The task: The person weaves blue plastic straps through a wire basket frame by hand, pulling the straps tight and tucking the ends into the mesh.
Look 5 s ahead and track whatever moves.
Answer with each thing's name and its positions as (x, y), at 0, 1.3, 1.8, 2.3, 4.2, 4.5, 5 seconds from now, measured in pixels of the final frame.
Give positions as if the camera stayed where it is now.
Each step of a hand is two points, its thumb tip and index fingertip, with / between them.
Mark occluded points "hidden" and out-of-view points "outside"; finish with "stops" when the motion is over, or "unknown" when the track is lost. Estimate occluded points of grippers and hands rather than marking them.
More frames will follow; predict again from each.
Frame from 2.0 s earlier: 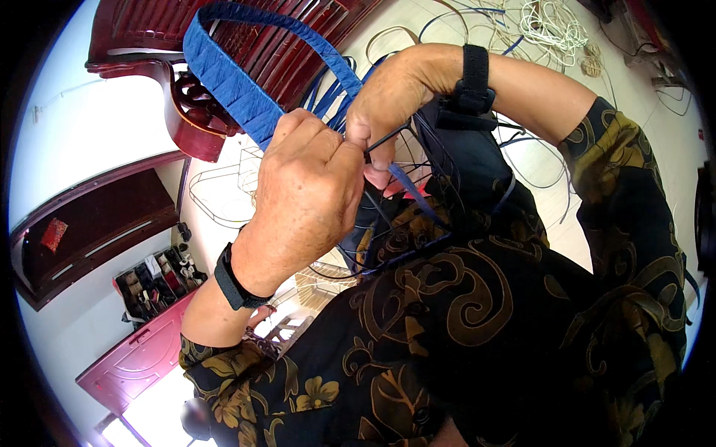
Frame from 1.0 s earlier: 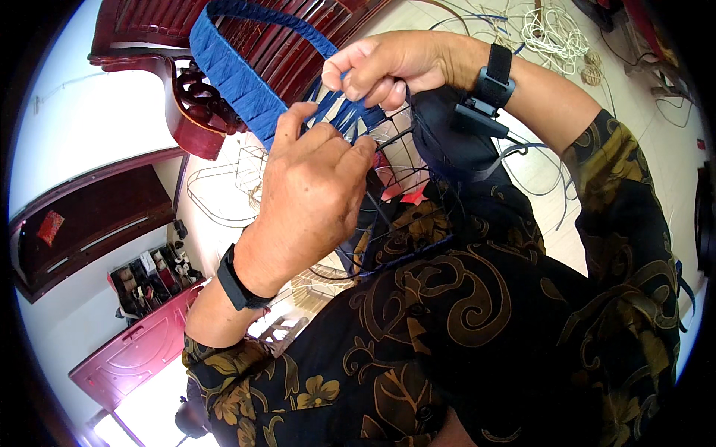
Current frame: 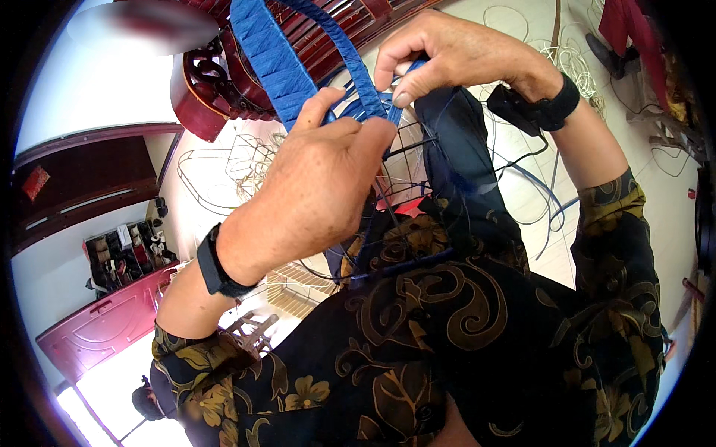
wire basket frame with blue handle: (375, 173) (361, 180) (358, 182) (360, 183) (369, 194) (370, 203) (365, 212)
long blue plastic strap: (394, 106) (382, 120) (460, 37) (579, 51) (553, 215) (509, 267) (423, 152)
left hand: (359, 160)/(387, 139) (359, 151)/(355, 149) (357, 141)/(349, 163) (372, 145)/(368, 151) (371, 150)/(375, 149) (372, 152)/(371, 152) (383, 150)/(380, 150)
right hand: (402, 103)/(399, 90) (393, 90)/(401, 68) outside unknown

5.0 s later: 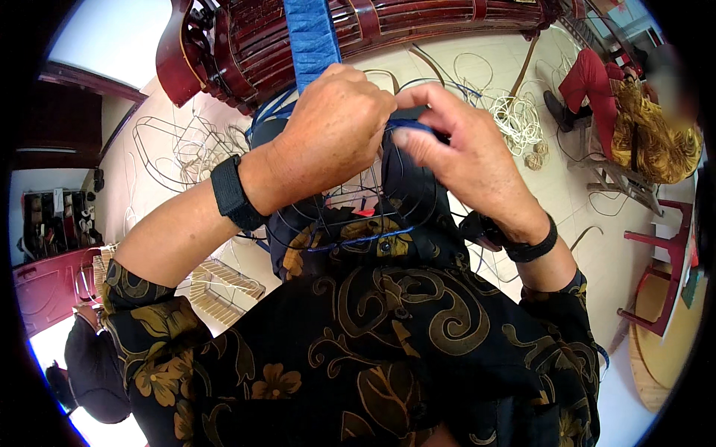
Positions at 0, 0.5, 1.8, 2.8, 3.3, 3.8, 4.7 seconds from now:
wire basket frame with blue handle: (345, 173) (348, 173) (351, 166) (345, 165) (340, 168) (345, 168) (344, 157)
long blue plastic strap: (412, 125) (413, 115) (389, 115) (407, 114) (403, 116) (384, 112) (385, 121)
left hand: (375, 120)/(374, 119) (349, 124)/(365, 115) (359, 116)/(366, 119) (343, 114)/(378, 103) (346, 121)/(365, 111) (354, 119)/(354, 122) (358, 126)/(360, 127)
right hand: (404, 135)/(401, 109) (427, 102)/(410, 93) (387, 111)/(392, 115) (422, 118)/(432, 112) (422, 122)/(430, 116) (399, 108)/(401, 104) (397, 115)/(401, 114)

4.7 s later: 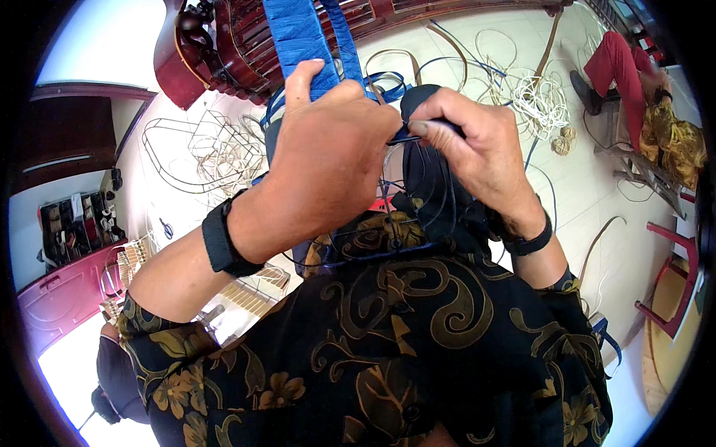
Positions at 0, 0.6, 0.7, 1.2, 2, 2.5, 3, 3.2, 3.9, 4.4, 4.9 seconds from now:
long blue plastic strap: (403, 134) (483, 232) (483, 231) (486, 231) (484, 227) (484, 228) (384, 122) (380, 130) (403, 159) (395, 161) (394, 160)
left hand: (372, 141)/(375, 145) (357, 152)/(388, 137) (355, 153)/(385, 138) (375, 140)/(387, 135) (375, 146)/(383, 139) (348, 155)/(364, 153) (329, 156)/(363, 146) (332, 156)/(365, 142) (340, 149)/(386, 129) (344, 148)/(361, 138) (330, 143)/(351, 126)
right hand: (417, 126)/(421, 124) (378, 147)/(374, 152) (380, 150)/(379, 154) (380, 147)/(382, 147) (383, 160)/(380, 154) (376, 118)/(380, 119) (395, 106)/(403, 93) (395, 118)/(405, 106) (427, 192)/(428, 181) (427, 206)/(429, 197) (427, 207)/(435, 200)

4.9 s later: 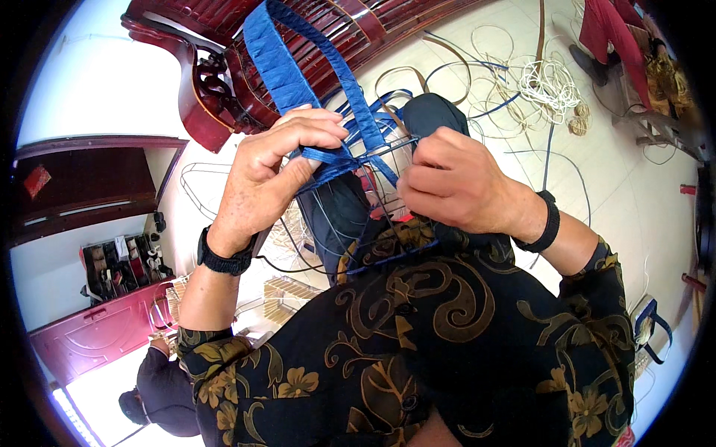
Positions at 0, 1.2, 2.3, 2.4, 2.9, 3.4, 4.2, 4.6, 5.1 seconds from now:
wire basket frame with blue handle: (352, 192) (351, 207) (355, 197) (357, 196) (365, 179) (357, 185) (344, 191) (346, 196) (356, 201)
long blue plastic strap: (385, 170) (400, 170) (381, 158) (383, 156) (504, 200) (498, 193) (369, 151) (369, 152) (380, 162)
left hand: (322, 165)/(337, 149) (386, 153)/(375, 161) (361, 166)/(367, 159) (362, 168)/(367, 161) (365, 165)/(376, 157) (351, 170)/(356, 165) (349, 173)/(355, 165) (352, 169)/(358, 160) (357, 167)/(362, 162)
right hand: (424, 206)/(427, 198) (422, 184)/(402, 160) (382, 162)/(383, 164) (382, 162)/(384, 164) (372, 159)/(387, 163) (374, 165)/(369, 166) (375, 145)/(378, 143) (382, 143)/(385, 138) (422, 190)/(413, 183)

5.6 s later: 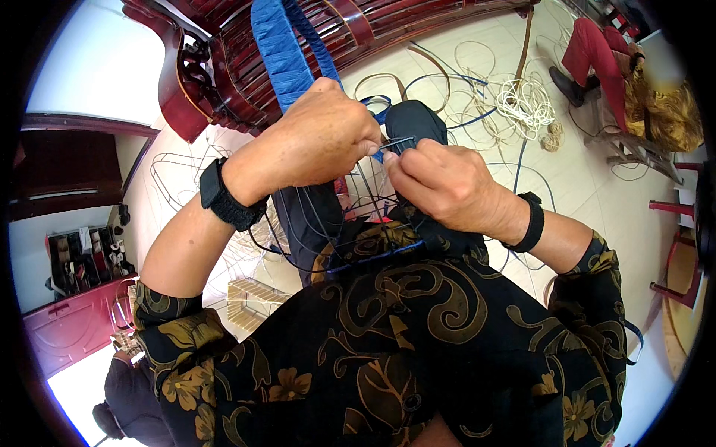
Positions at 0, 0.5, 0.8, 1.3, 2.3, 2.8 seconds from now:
long blue plastic strap: (380, 155) (392, 160) (394, 161) (391, 161) (395, 165) (420, 186)
right hand: (408, 175)/(393, 162) (423, 168)/(411, 157) (419, 171)/(408, 164) (413, 178)/(403, 170) (418, 184)/(425, 178) (408, 132)/(404, 126)

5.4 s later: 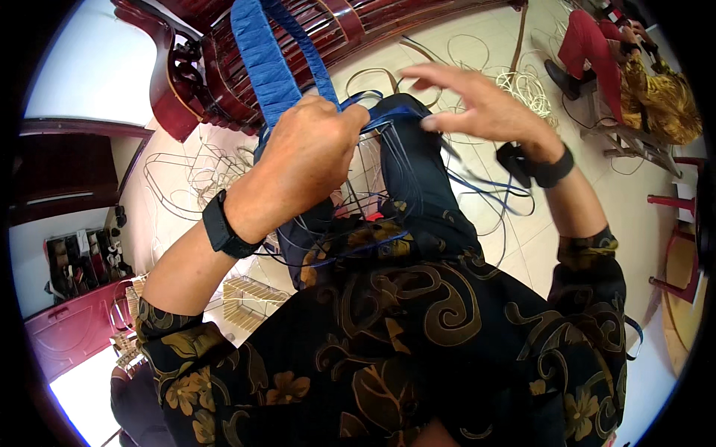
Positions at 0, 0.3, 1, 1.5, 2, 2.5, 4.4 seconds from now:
long blue plastic strap: (403, 112) (376, 120) (370, 120) (367, 115) (381, 136) (385, 142) (435, 62)
left hand: (349, 138)/(352, 128) (347, 137)/(352, 128) (333, 139)/(347, 129) (336, 131)/(349, 122) (348, 132)/(359, 124) (372, 135)/(359, 133) (362, 139)/(359, 126)
right hand: (428, 117)/(401, 72) (391, 112)/(381, 104) (374, 111)/(380, 103) (382, 108)/(389, 94) (420, 155)/(412, 147) (419, 170)/(415, 162) (616, 18)/(591, 32)

